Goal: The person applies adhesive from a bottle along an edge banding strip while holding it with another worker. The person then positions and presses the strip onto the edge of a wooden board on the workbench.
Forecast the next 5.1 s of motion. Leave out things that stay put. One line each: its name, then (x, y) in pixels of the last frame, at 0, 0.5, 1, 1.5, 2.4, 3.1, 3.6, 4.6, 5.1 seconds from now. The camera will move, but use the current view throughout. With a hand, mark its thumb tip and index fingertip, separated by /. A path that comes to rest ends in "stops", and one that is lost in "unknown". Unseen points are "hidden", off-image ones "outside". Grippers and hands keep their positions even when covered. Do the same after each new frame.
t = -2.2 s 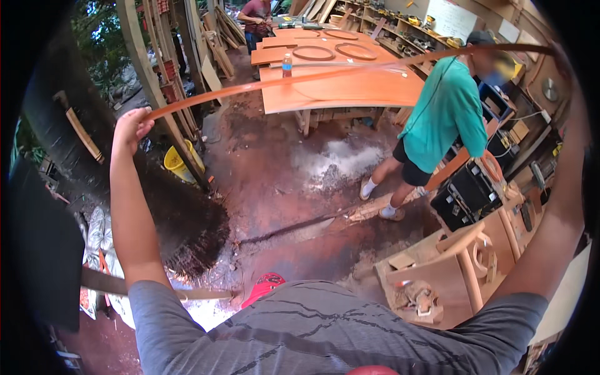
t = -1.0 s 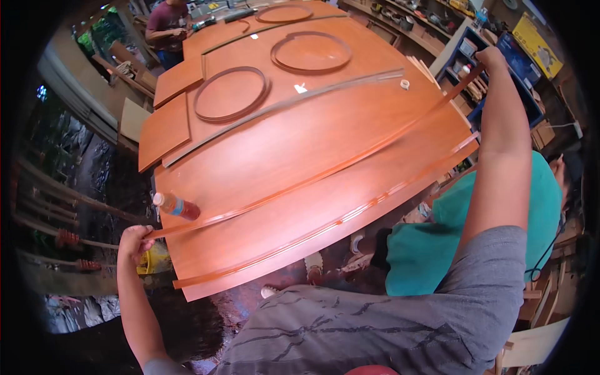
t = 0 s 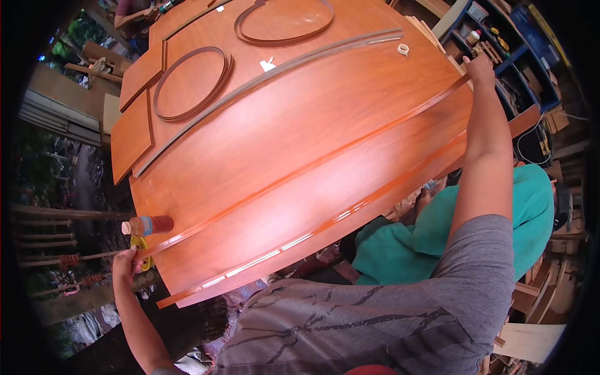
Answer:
long orange-brown edge banding strip: (314, 163) (310, 167) (274, 184) (217, 218) (444, 113) stops
left hand: (133, 244)/(137, 251) (131, 244)/(138, 251) (131, 245)/(139, 245) (142, 234)/(144, 236) (120, 238)/(122, 230) (364, 369)/(374, 364) (481, 307)/(477, 308) (497, 212)/(489, 204) (477, 162)/(470, 159)
right hand: (466, 55)/(480, 54) (466, 50)/(482, 51) (453, 29)/(471, 25) (356, 213)/(373, 178) (339, 340)/(340, 338) (389, 352)/(386, 349) (428, 355)/(430, 354) (533, 243)/(533, 240) (527, 205)/(528, 204)

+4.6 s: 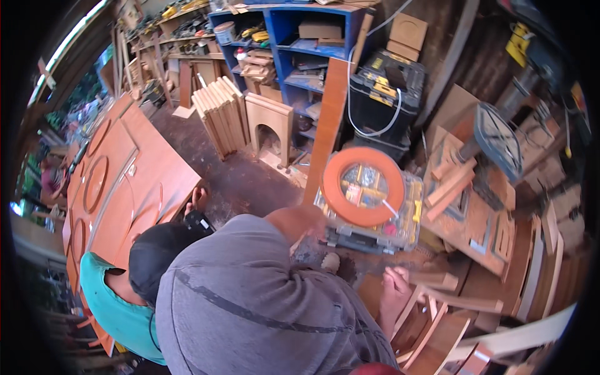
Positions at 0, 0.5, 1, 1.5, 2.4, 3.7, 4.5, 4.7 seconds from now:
left hand: (322, 244)/(314, 238) (285, 195)/(277, 196) (267, 162)/(261, 169) (238, 123)/(238, 126) (149, 119)/(141, 120) (122, 116)/(118, 116) (125, 110)/(121, 115) (128, 110)/(127, 113)
right hand: (387, 273)/(387, 268) (367, 209)/(368, 206) (327, 136)/(325, 132) (276, 97)/(277, 106) (206, 84)/(206, 92) (149, 86)/(150, 90) (124, 99)/(126, 103) (126, 97)/(127, 103)

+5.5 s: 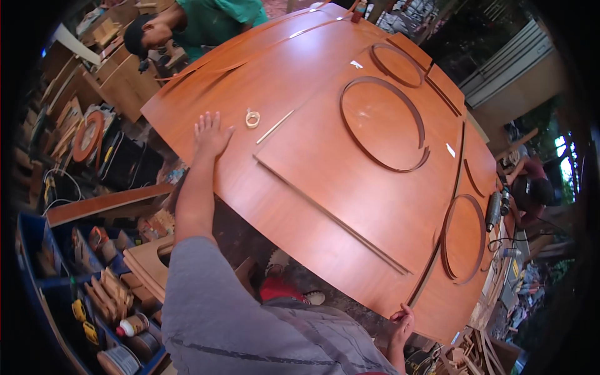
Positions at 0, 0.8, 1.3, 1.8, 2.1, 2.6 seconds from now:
left hand: (232, 126)/(216, 110) (318, 214)/(299, 190) (411, 326)/(415, 308) (331, 229)/(319, 207) (394, 306)/(396, 286) (377, 324)/(375, 307)
right hand: (410, 313)/(403, 303) (397, 321)/(388, 310) (394, 345)/(382, 337) (395, 343)/(384, 335) (394, 346)/(382, 338) (389, 347)/(377, 340)

